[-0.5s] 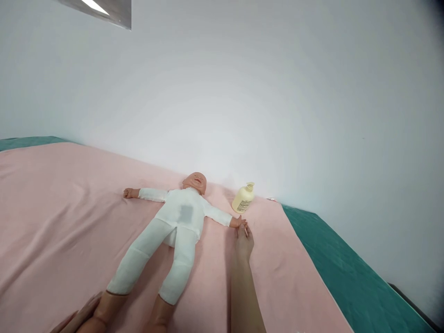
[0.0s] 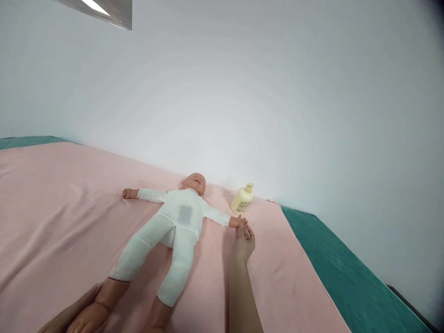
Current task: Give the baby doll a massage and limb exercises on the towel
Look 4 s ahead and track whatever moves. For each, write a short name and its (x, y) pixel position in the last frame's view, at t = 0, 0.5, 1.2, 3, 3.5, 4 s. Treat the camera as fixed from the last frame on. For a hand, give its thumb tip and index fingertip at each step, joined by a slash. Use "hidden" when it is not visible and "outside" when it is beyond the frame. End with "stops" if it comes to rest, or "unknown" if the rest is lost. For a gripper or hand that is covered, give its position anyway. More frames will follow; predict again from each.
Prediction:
right hand: (242, 222)/(245, 226) (227, 221)/(231, 218) (202, 232)/(197, 230) (240, 226)/(239, 229) (241, 224)/(241, 230) (225, 222)/(229, 222)

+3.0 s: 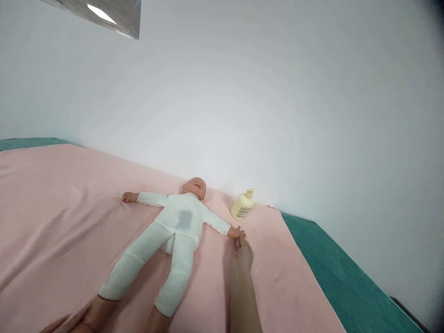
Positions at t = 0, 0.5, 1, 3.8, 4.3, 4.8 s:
right hand: (240, 233)/(239, 235) (241, 230)/(241, 237) (226, 229)/(229, 229) (239, 229)/(238, 230) (230, 225)/(231, 220) (200, 240)/(200, 229)

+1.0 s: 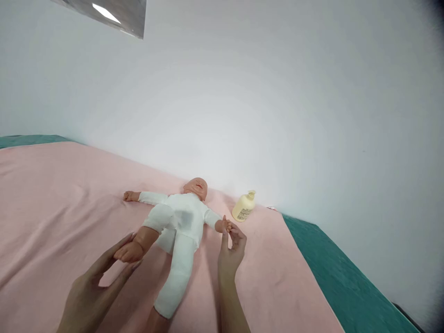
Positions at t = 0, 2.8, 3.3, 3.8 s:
right hand: (227, 230)/(231, 230) (241, 231)/(239, 232) (231, 227)/(232, 221) (201, 241)/(201, 230)

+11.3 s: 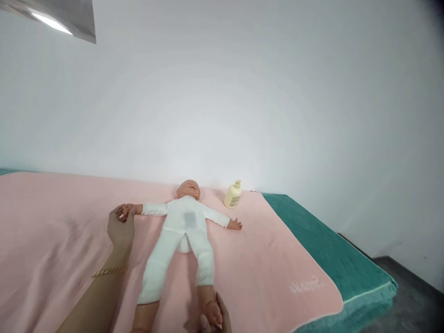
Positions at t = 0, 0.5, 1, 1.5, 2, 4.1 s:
baby doll in white outfit: (185, 224) (186, 222) (184, 223) (187, 216) (189, 215) (182, 221)
left hand: (134, 208)/(124, 206) (139, 207)/(133, 201) (160, 206)/(160, 200) (178, 213)/(185, 212) (179, 215)/(185, 213) (159, 207)/(164, 203)

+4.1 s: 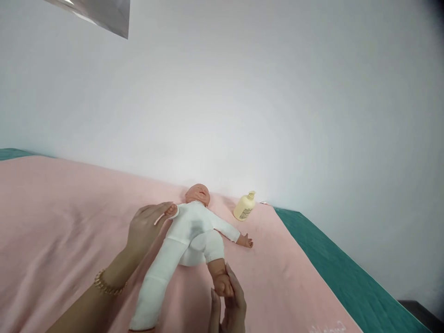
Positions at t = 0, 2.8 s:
left hand: (167, 212)/(172, 208) (157, 207)/(158, 200)

